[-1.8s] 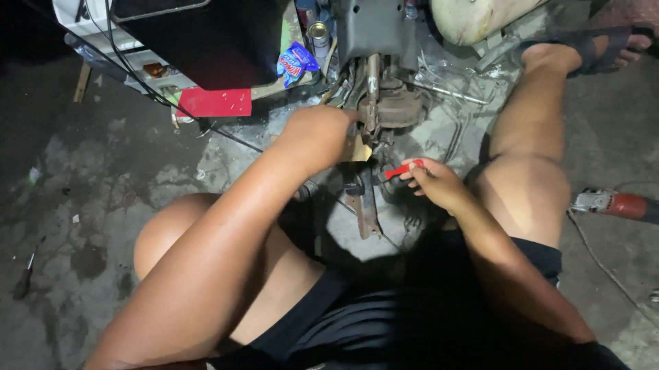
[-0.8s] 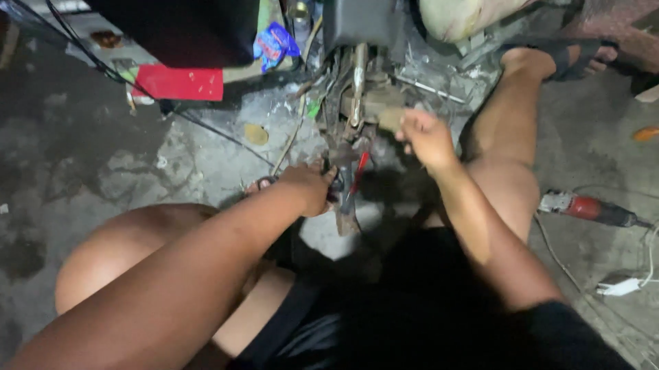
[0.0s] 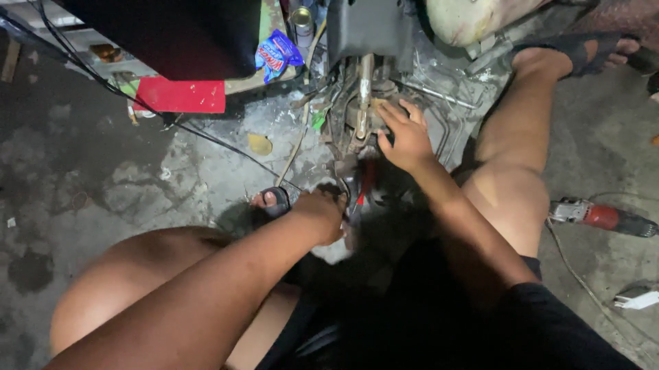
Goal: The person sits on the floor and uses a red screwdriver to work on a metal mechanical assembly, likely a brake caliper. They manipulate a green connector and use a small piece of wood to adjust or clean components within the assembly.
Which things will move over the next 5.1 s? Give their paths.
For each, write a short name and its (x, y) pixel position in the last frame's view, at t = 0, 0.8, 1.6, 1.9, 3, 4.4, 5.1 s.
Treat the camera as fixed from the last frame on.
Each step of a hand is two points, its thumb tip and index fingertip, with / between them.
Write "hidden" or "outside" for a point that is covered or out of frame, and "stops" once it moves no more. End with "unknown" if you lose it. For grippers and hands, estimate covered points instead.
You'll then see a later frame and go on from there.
tan piece of sandpaper: (381, 109) (397, 113) (383, 141) (361, 141) (359, 141) (355, 133) (360, 115)
metal shaft with universal joint: (362, 128) (384, 133) (369, 141) (365, 138) (365, 135) (370, 126) (370, 121)
left hand: (345, 229)/(341, 201) (360, 148)/(350, 139) (343, 145)/(349, 148) (340, 138)/(350, 144) (344, 138)/(353, 146) (355, 150)/(354, 157) (346, 148)/(354, 148)
right hand: (380, 134)/(379, 109) (404, 126)/(400, 116) (393, 157)/(389, 141) (372, 165)/(358, 148) (373, 165)/(358, 150) (368, 157)/(353, 140) (343, 154)/(358, 116)

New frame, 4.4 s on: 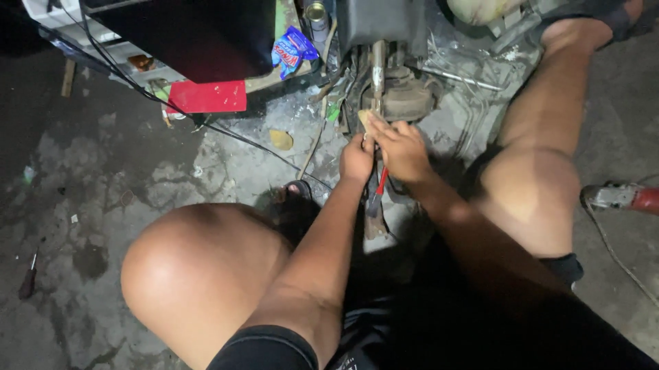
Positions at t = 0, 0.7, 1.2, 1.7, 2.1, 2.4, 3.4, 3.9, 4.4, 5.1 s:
tan piece of sandpaper: (367, 118) (370, 99) (370, 101) (371, 112) (370, 115) (372, 117) (380, 129) (386, 135) (396, 128) (397, 125)
left hand: (369, 136)/(369, 144) (361, 135)/(370, 135) (364, 137)/(369, 138) (368, 142)/(369, 141) (373, 139)/(372, 135) (359, 119)/(371, 135) (366, 128)/(371, 136) (380, 144)/(362, 121) (385, 130)/(370, 131) (392, 129)/(382, 130)
right hand: (382, 142)/(365, 125) (355, 140)/(368, 100) (352, 141)/(366, 103) (349, 149)/(362, 116) (357, 155)/(368, 120) (364, 154)/(372, 122) (369, 147)/(382, 126) (381, 135)/(380, 135) (398, 129)/(391, 130) (398, 128)/(397, 129)

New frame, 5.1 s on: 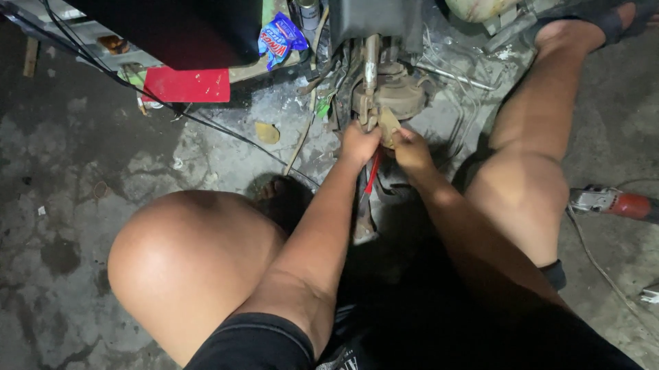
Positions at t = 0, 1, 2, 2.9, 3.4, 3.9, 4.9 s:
tan piece of sandpaper: (388, 125) (388, 117) (365, 124) (363, 127) (363, 137) (366, 135) (387, 123)
left hand: (383, 129)/(372, 129) (375, 127)/(375, 136) (350, 116)/(366, 137) (353, 117)/(368, 135) (349, 118)/(365, 137) (361, 117)/(368, 130) (361, 120)/(373, 131)
right hand: (389, 129)/(388, 129) (391, 123)/(384, 137) (361, 152)/(370, 123) (365, 152)/(368, 125) (362, 168)/(371, 133) (372, 152)/(371, 137) (389, 134)/(388, 124)

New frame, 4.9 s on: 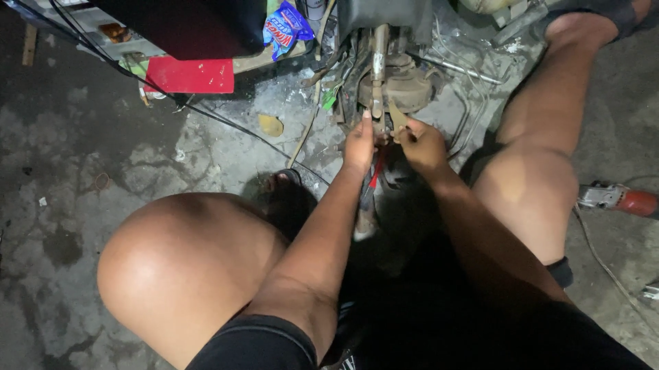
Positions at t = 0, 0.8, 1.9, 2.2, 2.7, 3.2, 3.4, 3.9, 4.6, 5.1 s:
tan piece of sandpaper: (396, 116) (396, 116) (381, 109) (385, 109) (386, 112) (394, 104) (376, 113) (379, 114) (378, 117) (392, 106)
left hand: (369, 113)/(381, 124) (361, 111)/(384, 126) (385, 127)/(376, 143) (387, 126)/(377, 139) (387, 129)/(373, 141) (387, 127)/(369, 130) (380, 142)/(372, 142) (377, 143)/(371, 136) (377, 143)/(368, 138) (385, 127)/(374, 135)
right hand: (398, 127)/(397, 118) (400, 126)/(397, 123) (396, 125)/(385, 105) (398, 124)/(390, 102) (397, 122)/(392, 103) (403, 117)/(400, 102) (390, 131)/(379, 117) (386, 136)/(374, 112) (383, 139)/(374, 118) (393, 122)/(397, 101)

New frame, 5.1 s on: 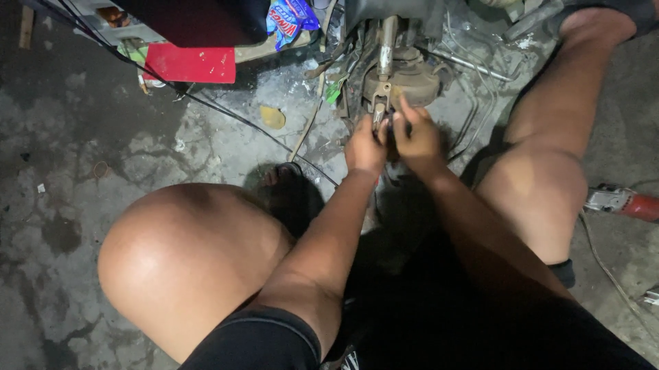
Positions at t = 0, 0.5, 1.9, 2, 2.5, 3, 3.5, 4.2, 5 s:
tan piece of sandpaper: (396, 102) (385, 103) (391, 105) (391, 106) (390, 114) (388, 115) (396, 94) (394, 99) (390, 111)
left hand: (388, 123)/(376, 131) (376, 118)/(382, 126) (389, 123)/(370, 118) (385, 126)/(370, 121) (382, 130)/(365, 112) (390, 121)/(369, 114) (387, 123)/(369, 118) (389, 119)/(378, 120) (386, 118)/(393, 132)
right hand: (396, 118)/(401, 96) (383, 130)/(390, 106) (398, 114)/(397, 100) (396, 115)/(397, 102) (387, 124)/(392, 118) (387, 119)/(390, 126) (409, 102)/(404, 85) (406, 108)/(400, 90) (397, 121)/(393, 116)

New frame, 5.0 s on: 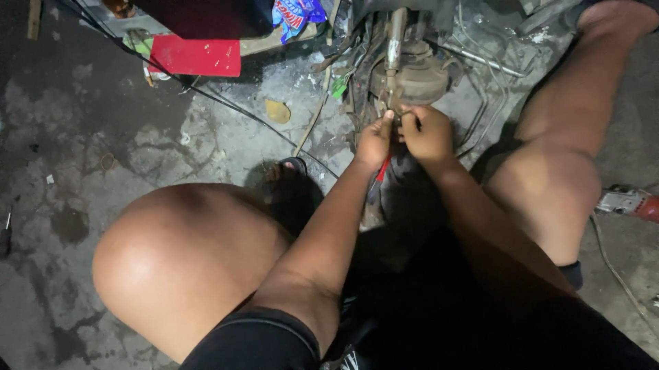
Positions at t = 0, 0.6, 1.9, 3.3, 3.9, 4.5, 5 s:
tan piece of sandpaper: (398, 105) (391, 105) (411, 187) (415, 187) (417, 188) (418, 193) (414, 187)
left hand: (394, 112)/(401, 126) (392, 107)/(397, 132) (394, 114)/(390, 121) (387, 146)/(373, 151) stops
right hand: (406, 114)/(402, 110) (401, 123)/(397, 99) (404, 194)/(401, 190) (414, 193)/(413, 186) (413, 195)/(415, 184) (407, 200)/(417, 187) (409, 201)/(414, 183)

